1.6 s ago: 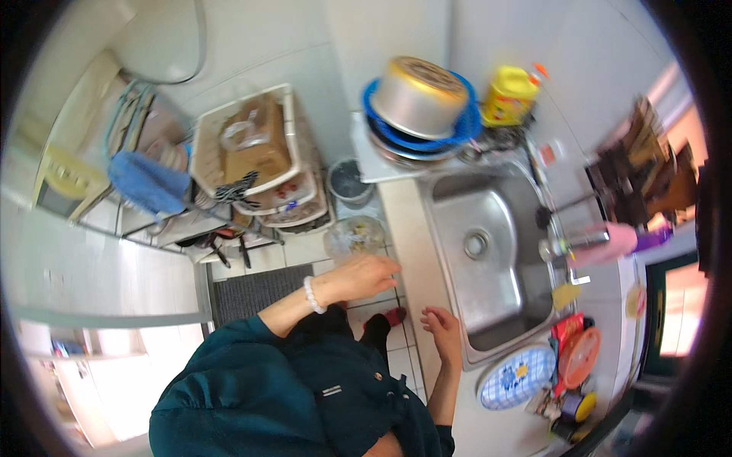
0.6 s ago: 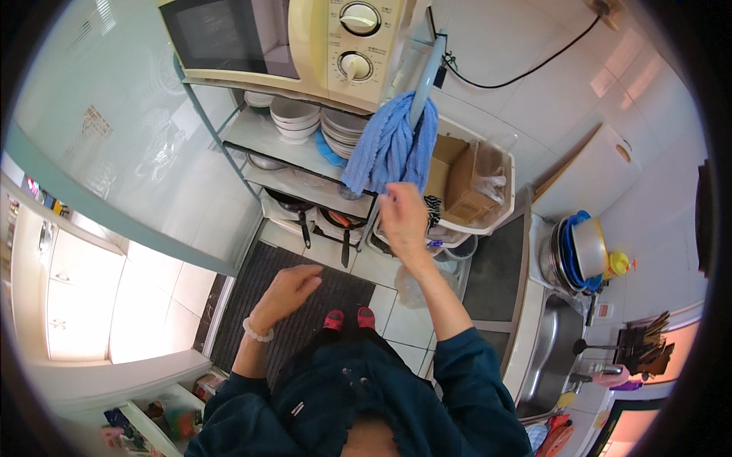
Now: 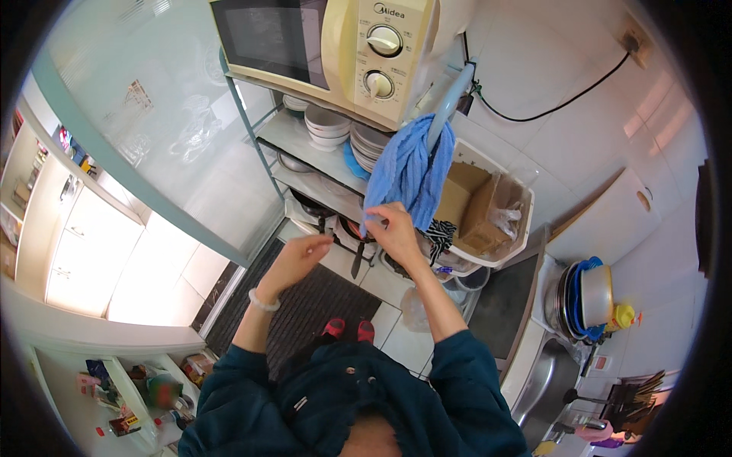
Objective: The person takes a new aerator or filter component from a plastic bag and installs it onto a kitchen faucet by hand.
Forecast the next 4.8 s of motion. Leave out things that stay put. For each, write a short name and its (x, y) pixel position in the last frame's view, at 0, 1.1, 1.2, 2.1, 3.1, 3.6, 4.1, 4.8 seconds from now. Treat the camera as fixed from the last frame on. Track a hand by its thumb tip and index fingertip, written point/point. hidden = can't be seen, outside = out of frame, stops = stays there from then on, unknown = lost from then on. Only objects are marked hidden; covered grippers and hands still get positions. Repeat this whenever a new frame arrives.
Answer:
blue towel: (409, 171) (411, 166) (413, 163) (422, 152) (383, 149) (400, 168) (407, 170) (411, 162)
left hand: (327, 248)/(329, 239) (386, 214)/(392, 207) (379, 222)/(386, 216) (352, 172)/(399, 191) (334, 157)/(370, 152) (380, 218)/(398, 201) (423, 259)/(411, 214) (411, 205)/(413, 174)
right hand: (370, 223)/(369, 213) (340, 202)/(353, 199) (349, 197)/(360, 197) (372, 191)/(384, 182) (440, 204)/(416, 190) (408, 186)/(387, 177) (410, 182)/(399, 185) (402, 171)/(391, 163)

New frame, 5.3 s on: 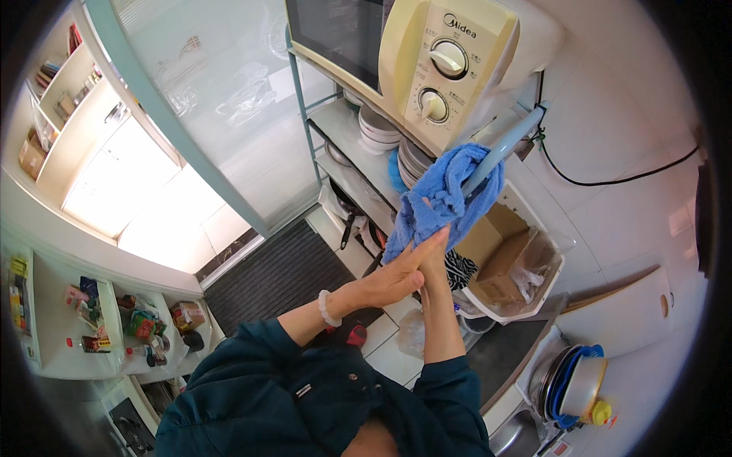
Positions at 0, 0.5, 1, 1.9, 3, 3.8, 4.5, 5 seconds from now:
blue towel: (444, 200) (454, 197) (434, 205) (457, 189) (457, 197) stops
left hand: (426, 280)/(438, 230) (305, 210)/(364, 193) (307, 159)/(340, 164) (420, 213)/(418, 200) (112, 338)/(95, 323) (132, 399)/(120, 397) (120, 379)/(112, 379) (119, 375)/(110, 376)
right hand: (422, 206)/(426, 193) (441, 205)/(439, 198) (413, 237)/(418, 219) (428, 210)/(427, 197) (220, 281)/(218, 255) unknown

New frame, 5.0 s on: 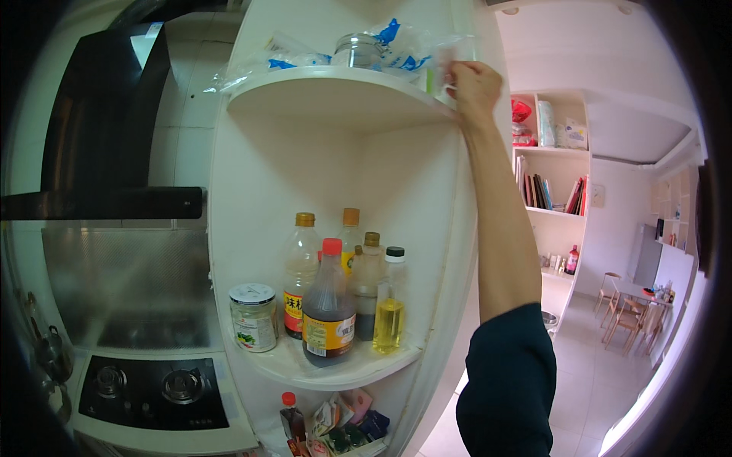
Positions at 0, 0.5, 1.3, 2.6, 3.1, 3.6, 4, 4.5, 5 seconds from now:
small clear plastic bag with white contents: (446, 66) (267, 264) hidden hidden hidden hidden hidden hidden hidden
right hand: (452, 65)/(450, 65) (291, 293)/(288, 269) unknown

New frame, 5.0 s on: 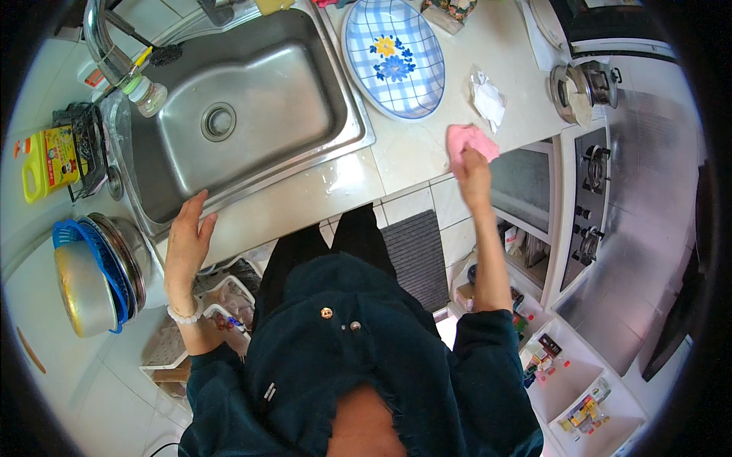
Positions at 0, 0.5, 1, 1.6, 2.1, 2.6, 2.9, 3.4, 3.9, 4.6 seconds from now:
pink cloth: (470, 144) (354, 169) (380, 158) (193, 236) (361, 172) (309, 111) (304, 62) outside outside outside
left hand: (210, 216)/(204, 194) (216, 221)/(211, 196) (198, 232)/(188, 210) (162, 276)/(151, 256) (179, 233)/(171, 212) (254, 179)/(238, 126) (276, 163)/(242, 97) (205, 63)/(209, 35) unknown
right hand: (464, 162)/(465, 153) (349, 207)/(341, 194) (364, 192)/(360, 181) (202, 274)/(194, 264) (365, 203)/(355, 198) (362, 107)/(350, 84) (345, 55)/(330, 30) outside outside outside

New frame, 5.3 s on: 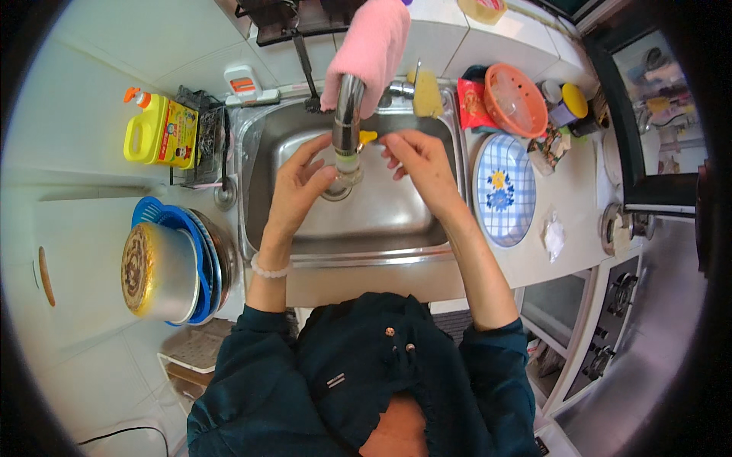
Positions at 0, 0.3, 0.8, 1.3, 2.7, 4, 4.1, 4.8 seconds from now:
left hand: (331, 169)/(327, 136) (347, 172)/(338, 141) (348, 171)/(345, 149) (346, 174)/(341, 151) (348, 173)/(344, 155) (347, 173)/(342, 156) (346, 174)/(342, 156) (348, 170)/(344, 144)
right hand: (389, 140)/(382, 150) (371, 122)/(362, 134) (365, 132)/(365, 143) (362, 137)/(359, 133) (368, 139)/(356, 135) (367, 135)/(354, 137) (365, 136)/(354, 137) (368, 146)/(352, 141)

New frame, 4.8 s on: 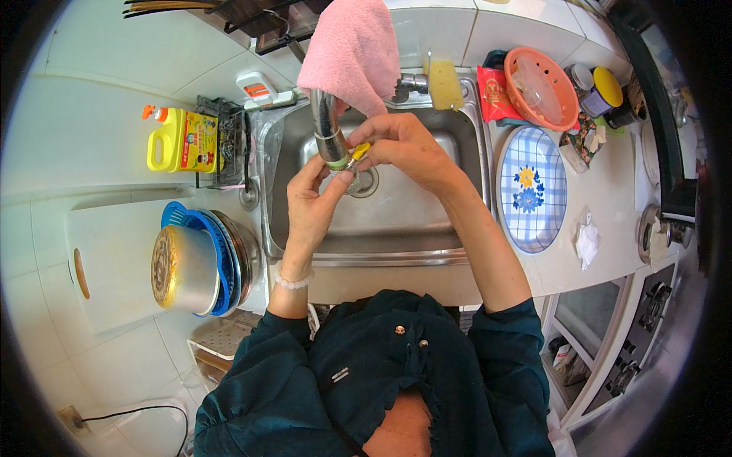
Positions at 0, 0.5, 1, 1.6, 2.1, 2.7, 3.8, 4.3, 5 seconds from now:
faucet filter with green collar and yellow clamp key: (340, 166) (339, 167) (336, 169) (362, 198) (362, 221) (373, 236) (389, 239) (444, 246) (446, 261)
left hand: (350, 175)/(345, 149) (350, 174)/(348, 156) (343, 185)/(340, 165) (372, 208)/(371, 184) (370, 224)/(370, 199) (384, 235)/(380, 210) (403, 241)/(400, 213) (442, 247)/(447, 225) (445, 261)/(455, 238)
right hand: (366, 151)/(351, 145) (359, 167)/(349, 159) (356, 174)/(345, 164) (383, 205)/(373, 192) (385, 228)/(373, 214) (399, 238)/(385, 226) (420, 247)/(405, 237) (467, 255)/(455, 241) (470, 273)/(460, 260)

